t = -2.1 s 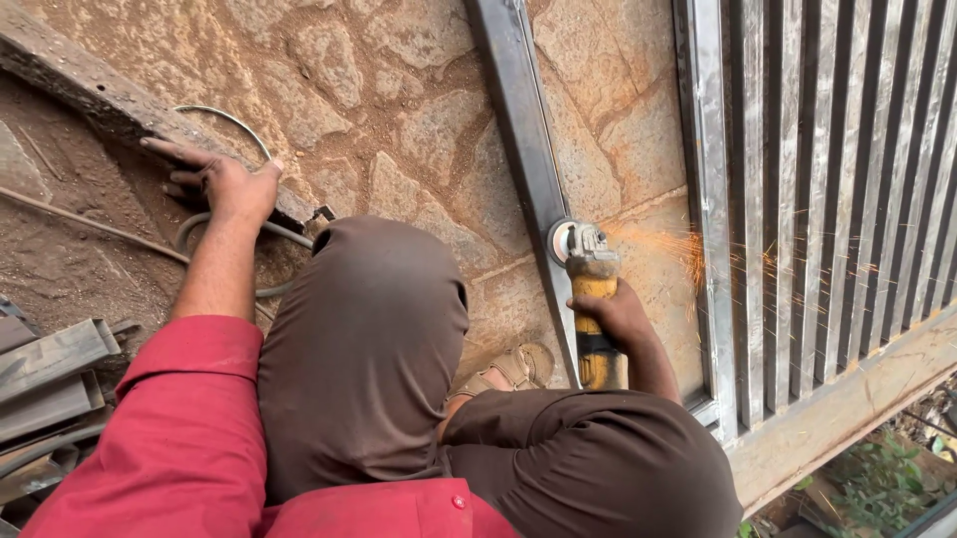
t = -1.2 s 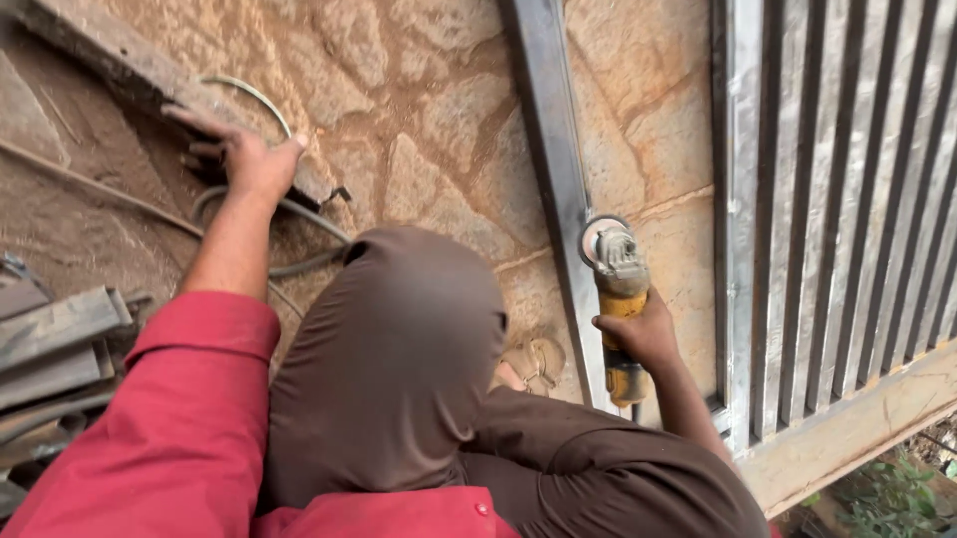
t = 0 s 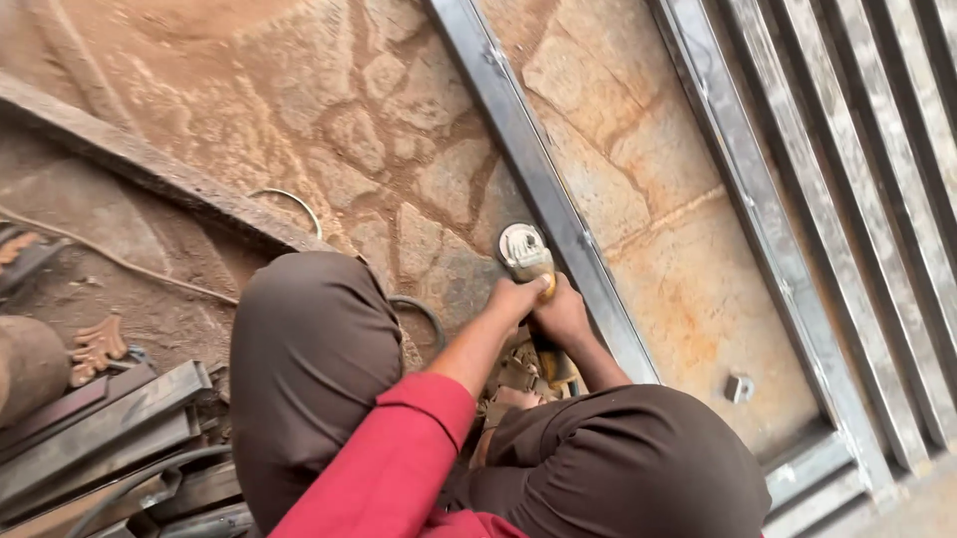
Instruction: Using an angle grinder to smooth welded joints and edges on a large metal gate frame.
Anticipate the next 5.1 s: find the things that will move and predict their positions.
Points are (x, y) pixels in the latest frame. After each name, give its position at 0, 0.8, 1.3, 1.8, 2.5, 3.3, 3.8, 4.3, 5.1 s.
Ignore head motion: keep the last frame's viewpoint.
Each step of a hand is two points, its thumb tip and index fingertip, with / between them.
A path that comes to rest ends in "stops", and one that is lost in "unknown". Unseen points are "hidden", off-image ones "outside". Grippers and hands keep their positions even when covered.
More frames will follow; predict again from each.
yellow angle grinder: (541, 299) (544, 298) (544, 300) (542, 297) (539, 295) (540, 291) (631, 328) (759, 339) outside
left hand: (549, 286)/(529, 284) (561, 288)/(526, 284) (562, 289)/(535, 286) (559, 289)/(522, 286) (557, 287)/(521, 284) (561, 286)/(525, 277) (651, 328)/(617, 300) (703, 341)/(678, 314) outside
right hand: (525, 300)/(547, 279) (539, 293)/(548, 277) (538, 293)/(549, 275) (536, 294)/(545, 278) (535, 292)/(546, 271) (540, 290)/(551, 269) (632, 321)/(643, 305) (734, 339)/(752, 324) outside

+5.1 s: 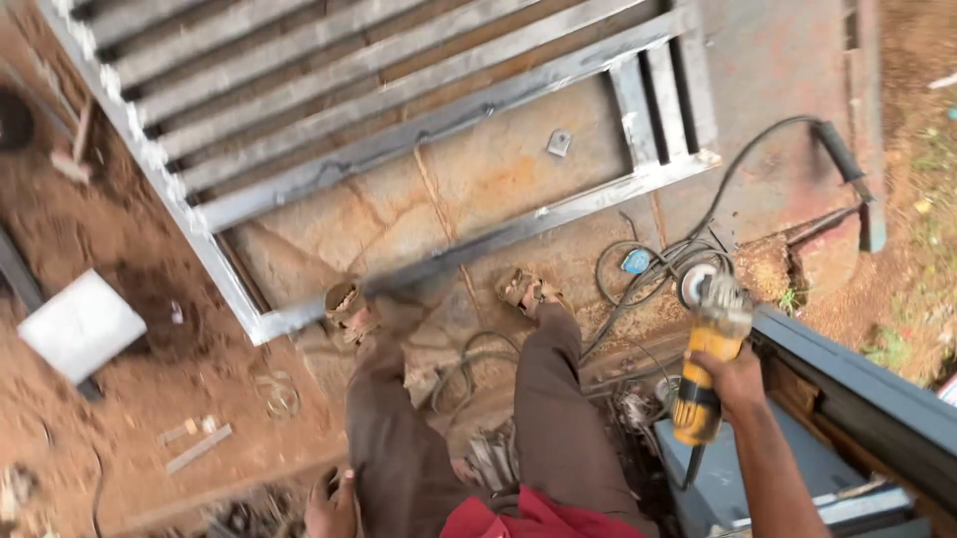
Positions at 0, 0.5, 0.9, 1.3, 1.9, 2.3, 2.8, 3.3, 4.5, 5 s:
yellow angle grinder: (710, 356) (529, 454) (403, 454) (395, 398) (405, 320) stops
left hand: (350, 472)/(334, 470) (343, 433)/(340, 399) (367, 511)/(369, 487) (339, 453)/(347, 414) (345, 357)/(341, 338) (350, 351)/(345, 333) (347, 349)/(344, 329) (349, 348)/(347, 326) stops
right hand: (691, 356)/(708, 339) (523, 459)/(525, 434) (403, 449)/(398, 430) (388, 396)/(395, 385) (398, 317)/(406, 310) (404, 317)/(411, 310) (397, 317)/(402, 312) (403, 315)/(409, 310) (397, 319)/(401, 315) (404, 316)/(410, 311)

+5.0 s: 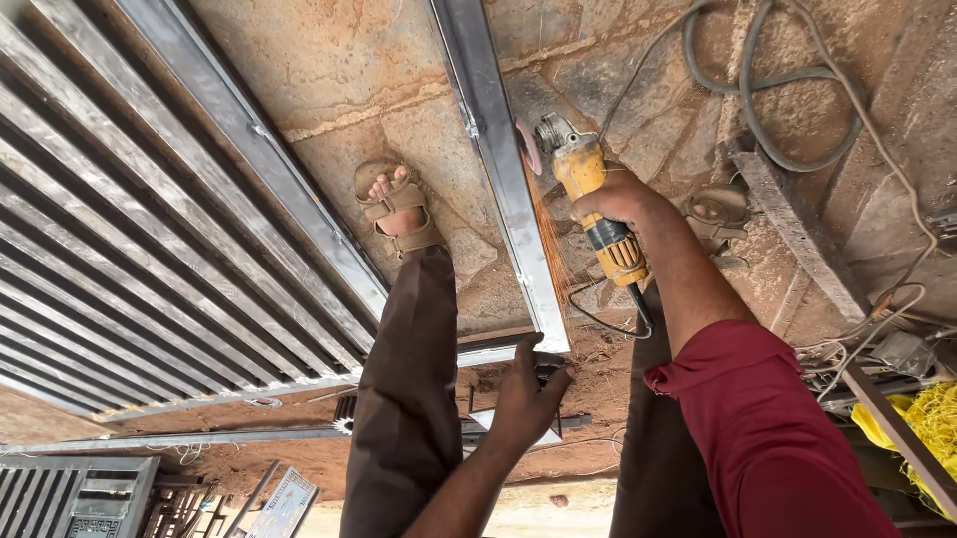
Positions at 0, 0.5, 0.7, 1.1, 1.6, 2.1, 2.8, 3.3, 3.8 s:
yellow angle grinder: (592, 200) (592, 200) (590, 204) (591, 206) (588, 217) (594, 270) (591, 266) (578, 207) (584, 195)
left hand: (570, 370)/(540, 337) (571, 370)/(540, 336) (571, 371)/(539, 339) (571, 372)/(539, 338) (581, 374)/(547, 335) (598, 382)/(573, 328) (599, 377)/(576, 326) (580, 375)/(545, 319) (571, 372)/(540, 317)
right hand: (576, 217)/(576, 193) (575, 216)/(575, 198) (575, 220)/(576, 200) (577, 219)/(575, 202) (573, 232)/(573, 211) (597, 287)/(570, 273) (594, 279)/(566, 270) (565, 214)/(564, 201) (569, 210)/(568, 196)

